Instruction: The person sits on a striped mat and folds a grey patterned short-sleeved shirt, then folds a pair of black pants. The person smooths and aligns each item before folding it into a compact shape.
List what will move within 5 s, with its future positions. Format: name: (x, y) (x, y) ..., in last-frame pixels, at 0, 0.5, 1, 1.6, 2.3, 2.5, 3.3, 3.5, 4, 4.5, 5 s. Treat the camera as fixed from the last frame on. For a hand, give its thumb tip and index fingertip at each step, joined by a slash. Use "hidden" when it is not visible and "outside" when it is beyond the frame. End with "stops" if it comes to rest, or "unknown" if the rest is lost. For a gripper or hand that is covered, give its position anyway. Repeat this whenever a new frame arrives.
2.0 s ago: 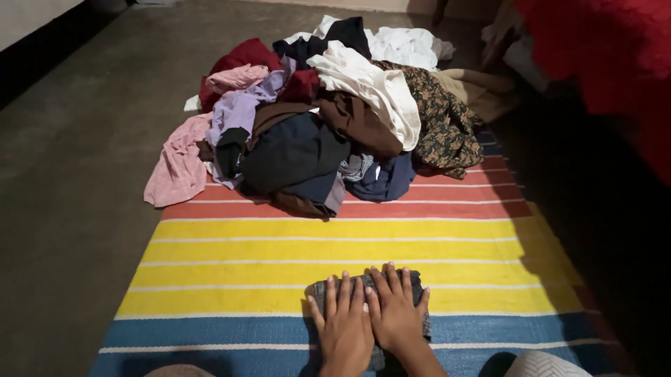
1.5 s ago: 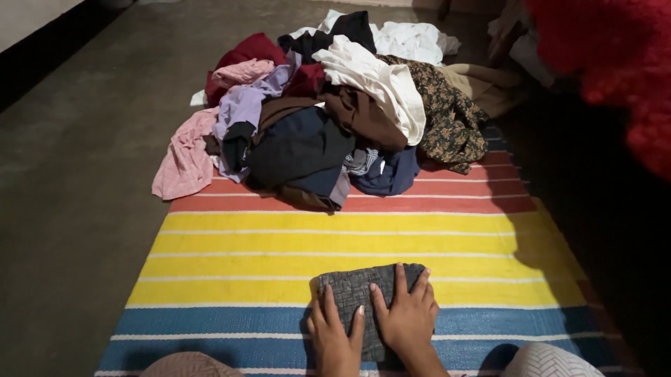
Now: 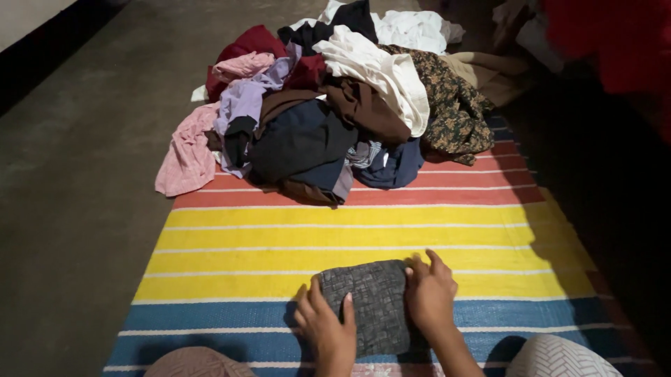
grey patterned folded shirt: (369, 308) (378, 307) (371, 304) (361, 302) (198, 268) (146, 295) (70, 351) (64, 350) (70, 319) stops
left hand: (347, 296)/(313, 279) (379, 289)/(366, 262) (354, 294)/(322, 276) (314, 269)/(322, 295) (155, 262)/(169, 260) (95, 307)/(117, 316) outside outside (86, 343)/(64, 350) (274, 259)/(273, 254) (295, 267)/(296, 263)
right hand: (408, 270)/(411, 258) (378, 290)/(377, 259) (385, 281)/(410, 260) (393, 264)/(380, 273) (223, 218)/(229, 231) (155, 237)/(181, 246) (76, 296)/(92, 288) (87, 292)/(95, 288) (206, 260)/(208, 261) (337, 270)/(334, 270) (370, 243)/(358, 250)

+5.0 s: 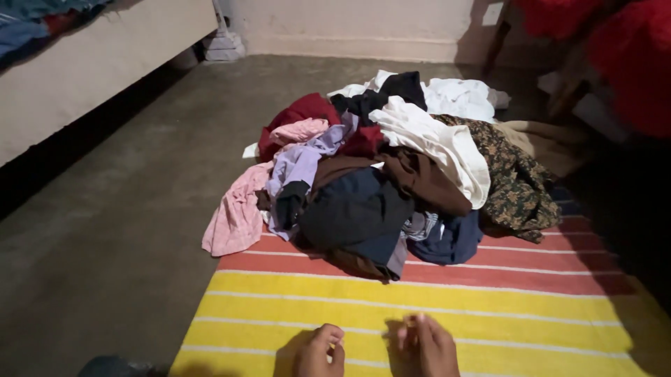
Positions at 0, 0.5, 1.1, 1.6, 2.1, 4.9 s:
black pants: (353, 218) (349, 220) (411, 331) (464, 373) outside (403, 344)
left hand: (338, 341)/(339, 336) (336, 344)/(336, 337) (343, 349)/(344, 342) (337, 352)/(344, 344) outside (388, 375)/(363, 342)
right hand: (421, 316)/(406, 323) (385, 228)/(384, 216) (454, 361)/(438, 336) outside outside outside/(509, 332)

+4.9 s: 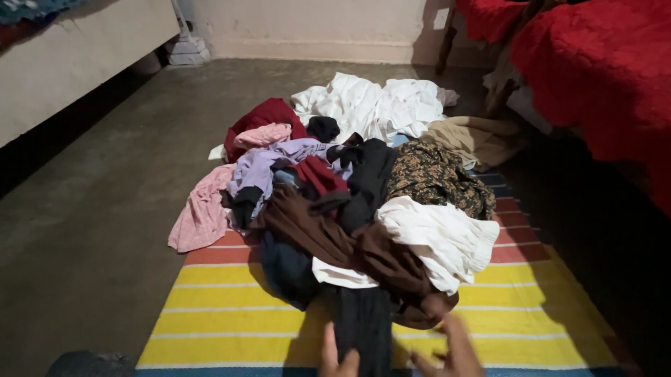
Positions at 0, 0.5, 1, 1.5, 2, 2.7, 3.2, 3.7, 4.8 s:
black pants: (364, 319) (364, 321) (364, 323) (364, 323) (364, 323) (371, 311) (352, 339) (359, 348) (344, 350)
large brown garment: (367, 253) (327, 270) (410, 164) (417, 206) (421, 151) (422, 172) (421, 179) stops
cream white garment: (440, 239) (439, 250) (482, 61) (498, 235) stops
navy garment bunch: (288, 270) (288, 270) (268, 275) (247, 279) (249, 157) (252, 174) stops
right hand: (410, 346)/(444, 296) (403, 284)/(416, 258) (452, 115)/(450, 103) (408, 236)/(443, 194) (425, 113)/(445, 75) (381, 174)/(389, 135) outside/(376, 358) (486, 269)/(493, 252) outside/(415, 370)

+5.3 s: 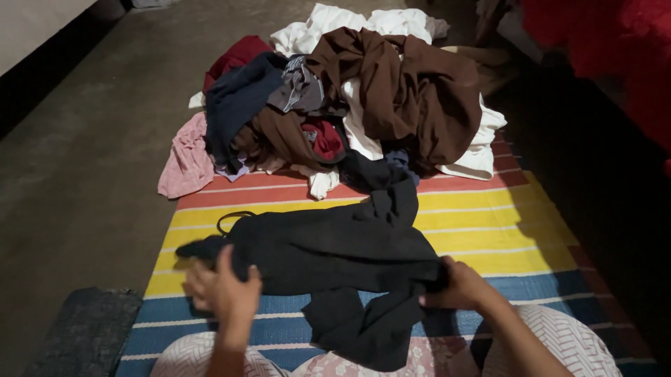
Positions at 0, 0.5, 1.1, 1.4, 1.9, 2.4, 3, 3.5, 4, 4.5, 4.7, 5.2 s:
black pants: (330, 257) (320, 255) (314, 247) (323, 244) (325, 260) (337, 256) (334, 255) (336, 259) (336, 255) (336, 262) stops
left hand: (249, 266)/(216, 248) (293, 286)/(295, 276) (274, 273)/(276, 259) (229, 265)/(226, 250) (250, 273)/(258, 263) (280, 279)/(285, 270) (242, 275)/(245, 259) (329, 298)/(334, 277) (325, 283)/(328, 266) (338, 303)/(338, 292) (335, 307)/(336, 295) (336, 297)/(334, 284)
right hand: (427, 294)/(441, 261) (444, 246)/(435, 238) (490, 261)/(491, 234) (512, 241)/(530, 214) (537, 249)/(545, 240) (513, 264)/(515, 255) (506, 278)/(517, 257) (512, 253)/(513, 242) (529, 239)/(530, 232) (520, 264)/(525, 249) (511, 270)/(517, 264) (527, 237)/(528, 235)

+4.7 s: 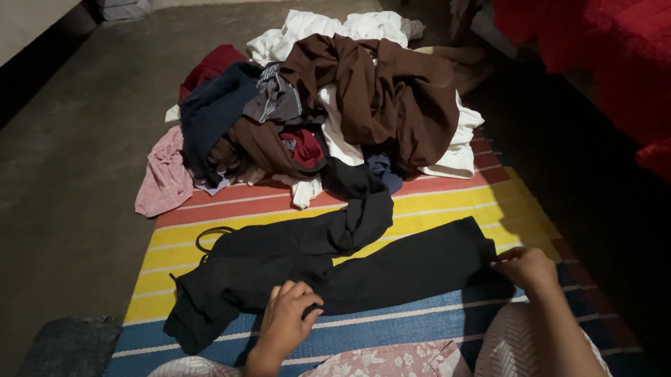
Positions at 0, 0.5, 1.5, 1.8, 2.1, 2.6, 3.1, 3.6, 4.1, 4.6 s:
left hand: (320, 315)/(321, 302) (321, 305)/(318, 292) (288, 292)/(296, 286) (279, 283)/(281, 278) stops
right hand: (496, 266)/(501, 260) (509, 233)/(509, 231) (494, 250)/(491, 245) (487, 259)/(485, 254) (468, 266)/(473, 262) (457, 279)/(462, 243) (468, 251)/(459, 233) (441, 269)/(441, 254) (451, 244)/(449, 245) (453, 241)/(448, 248)

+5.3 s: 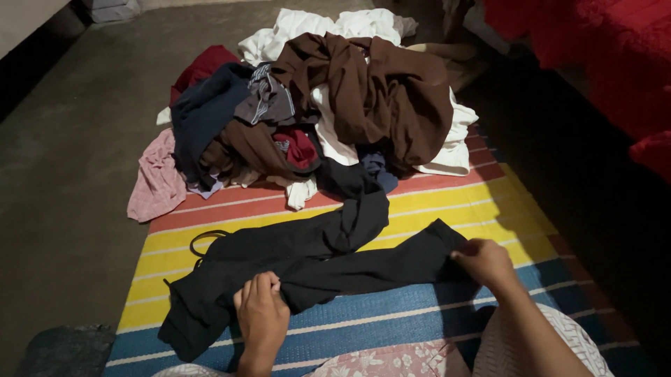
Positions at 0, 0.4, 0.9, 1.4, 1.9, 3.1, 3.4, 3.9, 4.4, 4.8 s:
black pants: (311, 266) (314, 267) (318, 266) (324, 262) (324, 267) (300, 235) (292, 260) (294, 288) (302, 283) (306, 276)
left hand: (276, 288)/(276, 284) (278, 288)/(279, 283) (277, 286)/(277, 279) (227, 293)/(193, 310) (205, 293)/(196, 295) (95, 289)/(90, 282) (83, 263)/(80, 240) (82, 328)/(86, 317) (285, 276)/(289, 260) (301, 256)/(296, 249)
right hand: (457, 255)/(463, 250) (486, 227)/(489, 222) (553, 213)/(558, 202) (592, 218)/(642, 209) (545, 216)/(606, 200) (571, 179)/(563, 186) (581, 163)/(584, 165) (583, 241)/(583, 234) (501, 246)/(495, 237) (527, 237)/(551, 228)

